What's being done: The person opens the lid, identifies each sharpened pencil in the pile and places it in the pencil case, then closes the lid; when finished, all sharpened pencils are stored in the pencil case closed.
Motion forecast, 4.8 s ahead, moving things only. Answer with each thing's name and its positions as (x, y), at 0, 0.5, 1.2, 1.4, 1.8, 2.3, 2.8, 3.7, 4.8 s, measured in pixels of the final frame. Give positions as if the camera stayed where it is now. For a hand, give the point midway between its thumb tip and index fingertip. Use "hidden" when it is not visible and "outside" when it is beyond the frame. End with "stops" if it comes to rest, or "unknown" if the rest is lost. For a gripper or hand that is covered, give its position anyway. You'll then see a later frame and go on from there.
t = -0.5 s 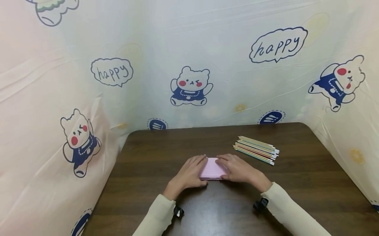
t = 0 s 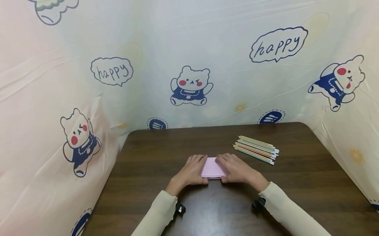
pink pencil case: (213, 168) (213, 167) (213, 168) (213, 167) (213, 167) (214, 162) stops
left hand: (202, 168) (203, 169) (203, 169) (202, 168) (194, 165) (191, 167) stops
right hand: (213, 170) (213, 172) (213, 171) (213, 169) (215, 163) (226, 139) (225, 141) (229, 138) (261, 156)

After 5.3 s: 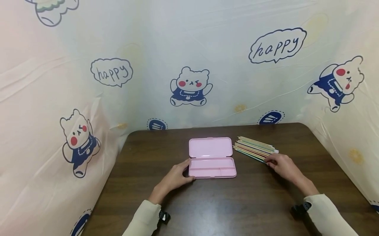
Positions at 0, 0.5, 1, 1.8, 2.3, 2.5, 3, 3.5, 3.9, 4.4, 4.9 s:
green pencil: (253, 157) (254, 157) (254, 156) (249, 146) (236, 144) (230, 145) (219, 151) (215, 161) (213, 166) stops
right hand: (261, 163) (260, 164) (261, 162) (256, 151) (242, 148) (237, 148) (225, 153) (222, 160) (220, 165) (219, 168) (228, 158)

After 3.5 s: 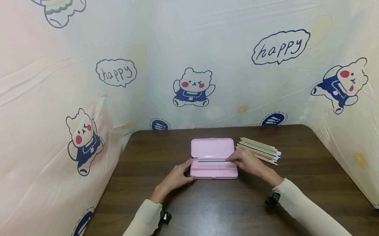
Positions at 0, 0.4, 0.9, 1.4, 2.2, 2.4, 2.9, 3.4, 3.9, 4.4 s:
green pencil: (217, 161) (215, 167) stops
pale yellow unsharpened pencil: hidden hidden hidden (256, 156) (256, 156) (256, 156) (256, 156) (256, 157) (256, 164) (256, 164)
right hand: (224, 161) (222, 166) (221, 168) (230, 159) (259, 150) (262, 153) (263, 158) stops

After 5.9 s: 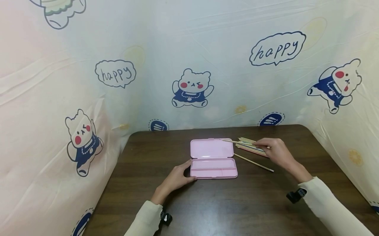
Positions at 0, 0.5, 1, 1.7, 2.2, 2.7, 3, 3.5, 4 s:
yellow pencil: (243, 144) (230, 144) (218, 154) (214, 166) stops
right hand: (252, 145) (239, 146) (226, 155) (219, 164) (219, 167) (229, 158) (242, 150) (259, 149) (264, 156)

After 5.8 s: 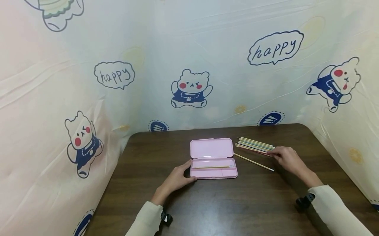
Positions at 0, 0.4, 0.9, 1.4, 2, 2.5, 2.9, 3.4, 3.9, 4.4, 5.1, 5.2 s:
red pencil: (256, 151) (253, 145) (245, 142) (231, 142) (217, 150) (215, 159) (215, 163) stops
right hand: (265, 154) (262, 148) (253, 144) (241, 143) (225, 150) (222, 158) (220, 162) (221, 165) (229, 155) (253, 141) (266, 151) (266, 151)

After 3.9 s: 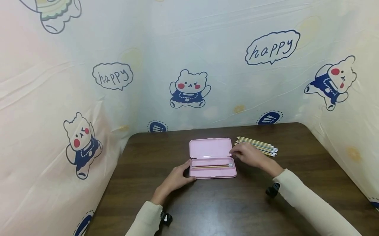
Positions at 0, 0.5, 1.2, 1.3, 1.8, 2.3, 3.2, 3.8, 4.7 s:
yellow pencil: hidden hidden (256, 145) (256, 146) (256, 146) (255, 145) (255, 143) (251, 138) (228, 139)
right hand: (227, 154) (252, 140) (264, 150) (264, 150) (263, 151) (262, 151) (264, 147) (260, 139) (238, 140)

